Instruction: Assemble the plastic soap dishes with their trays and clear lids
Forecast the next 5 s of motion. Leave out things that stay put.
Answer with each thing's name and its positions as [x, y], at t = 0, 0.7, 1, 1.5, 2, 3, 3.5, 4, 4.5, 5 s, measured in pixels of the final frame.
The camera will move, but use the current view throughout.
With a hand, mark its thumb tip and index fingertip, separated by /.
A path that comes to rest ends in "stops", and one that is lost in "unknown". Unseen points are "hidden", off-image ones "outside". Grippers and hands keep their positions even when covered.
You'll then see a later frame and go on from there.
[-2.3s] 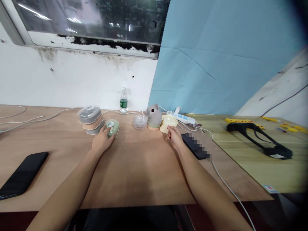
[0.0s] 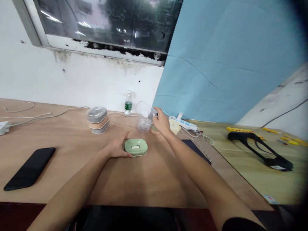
green soap dish shell: [136, 147] [135, 145] [136, 146] [136, 146] [136, 146] [137, 139] [137, 139] [137, 133] [155, 111] [154, 112]
clear plastic lid: [144, 110] [143, 117] [143, 120] [143, 123] [142, 121] [144, 120] stops
cream soap tray: hidden hidden hidden hidden hidden [136, 148] [147, 174] stops

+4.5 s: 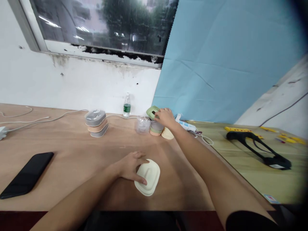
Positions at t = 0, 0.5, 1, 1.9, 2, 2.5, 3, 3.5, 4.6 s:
cream soap tray: [148, 177] [148, 175] [135, 143] [169, 129] [180, 127] [176, 121] [176, 127] [174, 125] [172, 124]
gray soap dish shell: [95, 119] [95, 119] [95, 119] [95, 119] [95, 119] [95, 119] [95, 119] [97, 117] [137, 151]
clear plastic lid: [95, 115] [95, 115] [95, 115] [95, 115] [95, 115] [95, 115] [95, 115] [97, 113] [138, 147]
left hand: [145, 185]/[150, 160] [144, 177]/[149, 161] [128, 144]/[132, 138] [129, 142]/[129, 135] [130, 142]/[131, 137] [130, 143]/[130, 139] [100, 126]/[88, 118] [101, 122]/[88, 113] [132, 161]/[133, 142]
right hand: [154, 117]/[156, 116] [149, 118]/[153, 116] [139, 156]/[139, 147] [180, 135]/[180, 132] [193, 132]/[192, 130] [182, 129]/[189, 129] [177, 128]/[185, 128] [178, 130]/[182, 129] [147, 155]/[146, 138]

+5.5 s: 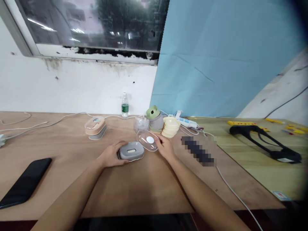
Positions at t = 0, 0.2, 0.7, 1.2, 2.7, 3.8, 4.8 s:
gray soap dish shell: [131, 151] [129, 149] [129, 148] [129, 148] [131, 145] [159, 139] [153, 139]
clear plastic lid: [148, 141] [144, 143] [140, 127] [140, 118] [142, 119] stops
left hand: [127, 161]/[129, 142] [126, 160]/[127, 142] [126, 159]/[126, 143] [126, 159]/[127, 143] [127, 153]/[124, 137] [121, 142]/[123, 140] [121, 147]/[126, 143]
right hand: [156, 137]/[153, 132] [153, 141]/[149, 133] [150, 126]/[149, 119] [144, 117]/[146, 113] [140, 147]/[139, 141] [167, 130]/[166, 137] [156, 138]/[157, 138]

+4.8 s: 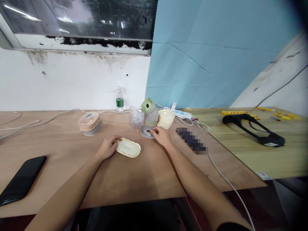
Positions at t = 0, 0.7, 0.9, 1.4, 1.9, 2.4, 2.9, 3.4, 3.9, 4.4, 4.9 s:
cream soap tray: [128, 148] [136, 146] [145, 149] [158, 143] [168, 139] stops
pink soap dish shell: [89, 122] [89, 122] [89, 122] [89, 122] [91, 123] [99, 126] [127, 143] [126, 146] [124, 150] stops
clear plastic lid: [89, 118] [89, 118] [89, 118] [89, 118] [90, 118] [95, 117] [128, 138] [126, 139] [119, 136] [114, 127] [124, 125]
left hand: [116, 142]/[121, 138] [129, 150]/[130, 142] [123, 145]/[124, 138] [90, 127]/[84, 122] [93, 127]/[83, 120] [97, 128]/[89, 121] [121, 149]/[121, 134] [117, 144]/[117, 134] [108, 133]/[107, 129] [113, 134]/[112, 129] [121, 128]/[121, 124]
right hand: [152, 131]/[152, 132] [132, 161]/[132, 152] [143, 158]/[144, 157] unknown

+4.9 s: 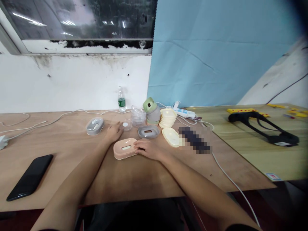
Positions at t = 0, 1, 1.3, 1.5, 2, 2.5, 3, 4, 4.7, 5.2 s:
gray soap dish shell: [148, 132] [148, 132] [148, 132] [148, 132] [148, 132] [140, 139] [142, 137] hidden hidden hidden
pink soap dish shell: [126, 148] [137, 129] [149, 124] [151, 129] [146, 130] [145, 132] [145, 130] stops
cream soap tray: [126, 148] [130, 144] [130, 146] [130, 146] [130, 146] [130, 146] [133, 143] [135, 145] stops
left hand: [123, 128]/[123, 124] [128, 145]/[124, 128] [129, 149]/[125, 131] [129, 149]/[125, 131] [129, 149]/[126, 131] [129, 149]/[127, 132] [127, 142]/[128, 142] [130, 148]/[128, 148] stops
right hand: [135, 152]/[133, 150] [144, 135]/[147, 132] [157, 125]/[158, 124] [159, 124]/[158, 125] [152, 132]/[151, 131] [151, 134]/[150, 133] [149, 135]/[149, 134] [148, 135]/[146, 134] [147, 137]/[142, 136] [146, 137]/[141, 135]

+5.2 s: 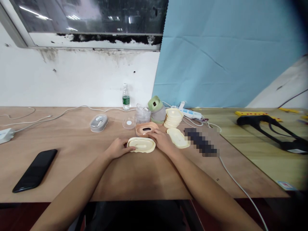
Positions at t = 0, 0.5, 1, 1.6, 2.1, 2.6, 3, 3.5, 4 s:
cream soap tray: [141, 144] [141, 146] [143, 142] [182, 136] [178, 137] [181, 137] stops
gray soap dish shell: [99, 124] [99, 124] [99, 124] [99, 124] [102, 126] [105, 133] [105, 133] [105, 133] [111, 127]
clear plastic lid: [99, 121] [99, 121] [99, 121] [99, 121] [102, 122] [105, 122] [118, 120] [129, 122] [128, 120]
left hand: [135, 148]/[132, 147] [135, 148]/[133, 147] [134, 144]/[133, 141] [101, 126]/[91, 120] [106, 128]/[95, 122] [105, 125]/[101, 120] [110, 119]/[113, 119] [131, 120]/[122, 117] [116, 128]/[109, 122]
right hand: [150, 136]/[145, 134] [148, 134]/[145, 132] [152, 135]/[150, 132] [191, 137]/[191, 139] [185, 134]/[186, 135] [161, 130]/[160, 130] [150, 137]/[148, 137] [153, 135]/[151, 136] [153, 136]/[150, 137]

